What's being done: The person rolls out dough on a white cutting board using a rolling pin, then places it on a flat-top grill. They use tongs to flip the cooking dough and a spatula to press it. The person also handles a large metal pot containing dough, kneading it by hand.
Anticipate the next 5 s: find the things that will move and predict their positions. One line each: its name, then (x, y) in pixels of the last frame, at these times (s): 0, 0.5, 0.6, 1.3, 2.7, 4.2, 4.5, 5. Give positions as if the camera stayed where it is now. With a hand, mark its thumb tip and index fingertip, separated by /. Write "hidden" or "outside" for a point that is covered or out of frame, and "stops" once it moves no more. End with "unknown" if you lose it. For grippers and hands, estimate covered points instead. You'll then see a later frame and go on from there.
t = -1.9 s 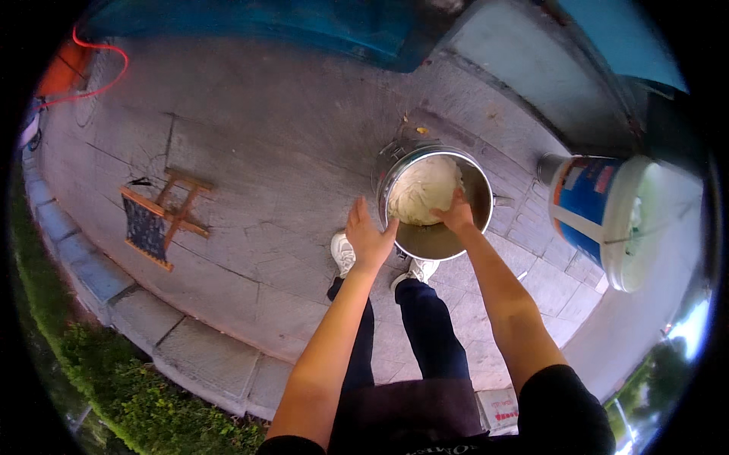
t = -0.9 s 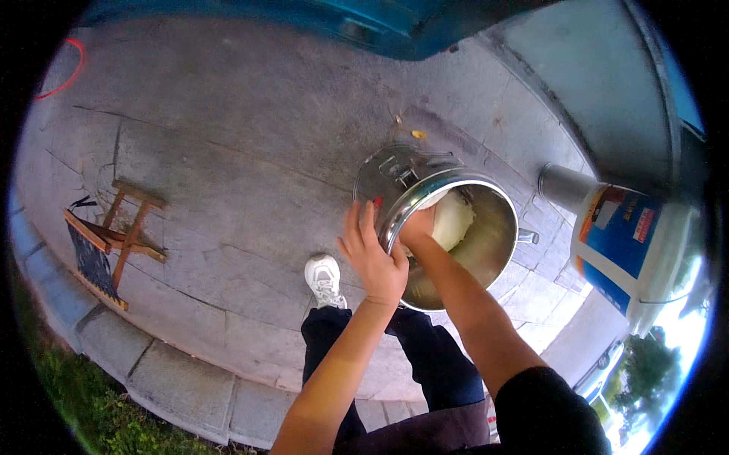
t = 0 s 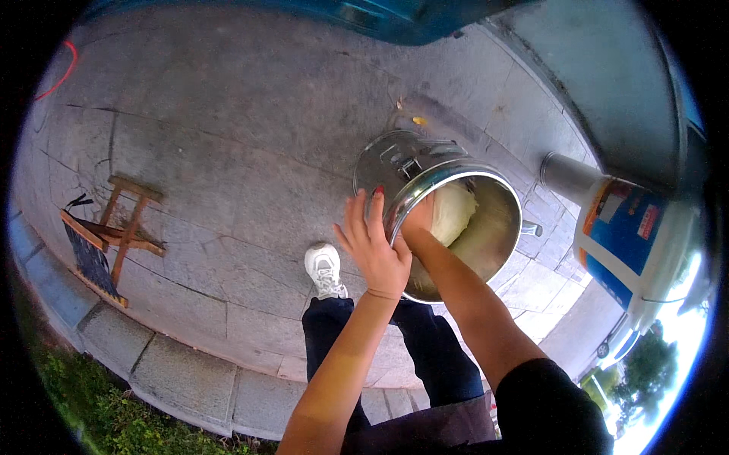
large stainless steel pot: (444, 222) (448, 221) (452, 220) (442, 225) (401, 248) stops
large stretchy lump of dough: (448, 212) (438, 216) (433, 217) (433, 238) (460, 253) (480, 293) (444, 322) (455, 354)
left hand: (398, 224)/(379, 194) (395, 223)/(386, 194) (398, 229)/(391, 196) (391, 232)/(393, 198) (437, 239)/(453, 230) (394, 257)/(430, 259) (385, 261)/(437, 227) (440, 311)/(467, 292)
right hand: (392, 207)/(406, 185) (434, 261)/(442, 225) (430, 234)/(450, 188) (444, 282)/(443, 249) (482, 268)/(460, 236) (521, 347)/(491, 302) (495, 405)/(476, 363) (500, 418)/(486, 394)

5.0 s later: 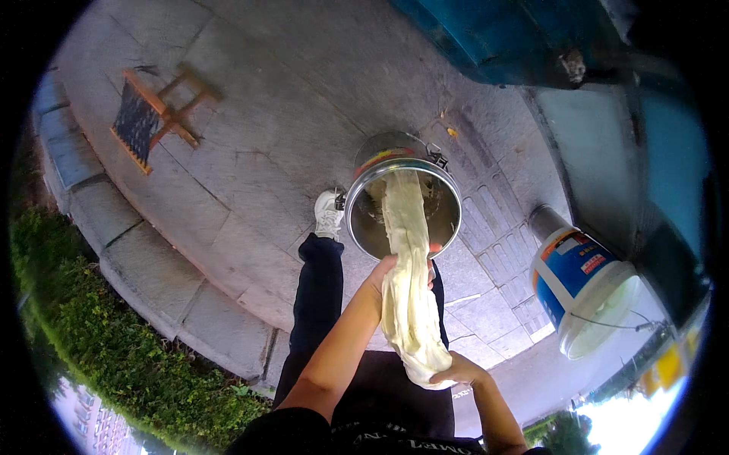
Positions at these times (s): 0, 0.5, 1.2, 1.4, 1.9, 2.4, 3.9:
large stretchy lump of dough: (412, 301) (413, 366) hidden hidden hidden hidden hidden
left hand: (416, 251)/(438, 250) (423, 348)/(436, 343) unknown
right hand: (428, 383)/(422, 360) (430, 415)/(429, 392) unknown

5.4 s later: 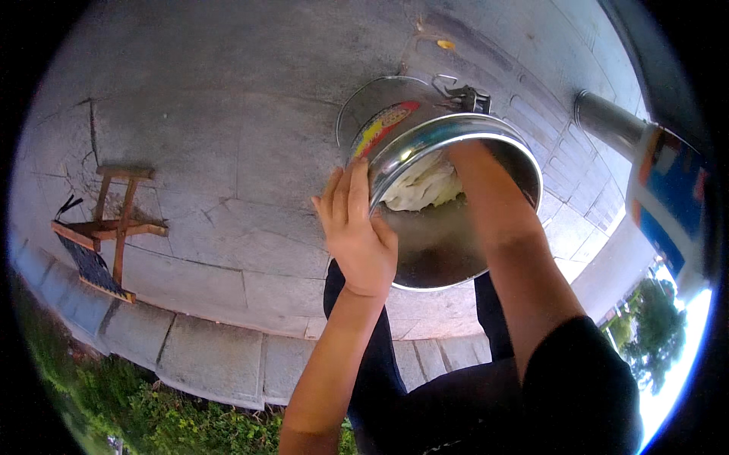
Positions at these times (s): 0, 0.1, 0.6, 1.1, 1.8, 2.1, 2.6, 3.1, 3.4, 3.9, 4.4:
large stainless steel pot: (442, 191) (445, 190) (437, 173) (446, 192) (446, 195) (442, 187) (450, 193) (442, 204) (425, 191) (438, 207) (442, 210)
smaller lump of pale dough: (421, 183) (417, 184) (464, 190) (405, 180) (426, 177) (447, 179) (420, 176) (429, 204) (439, 206) (408, 198) (414, 191)
left hand: (368, 198)/(360, 157) (366, 205)/(359, 156) (378, 213)/(376, 155) (366, 206)/(358, 157) (367, 202)/(360, 161) (371, 206)/(370, 152) (370, 201)/(367, 152) (376, 210)/(380, 162) (370, 218)/(379, 166) (364, 215)/(365, 168) (365, 215)/(367, 168)
right hand: (403, 158)/(396, 132) (404, 188)/(390, 158) (380, 182)/(377, 170) (413, 187)/(419, 145) (394, 223)/(398, 201) (356, 182)/(354, 161) (438, 168)/(442, 131) (421, 252)/(420, 219) (370, 180)/(364, 171) (392, 207)/(401, 169) (392, 238)/(388, 216)

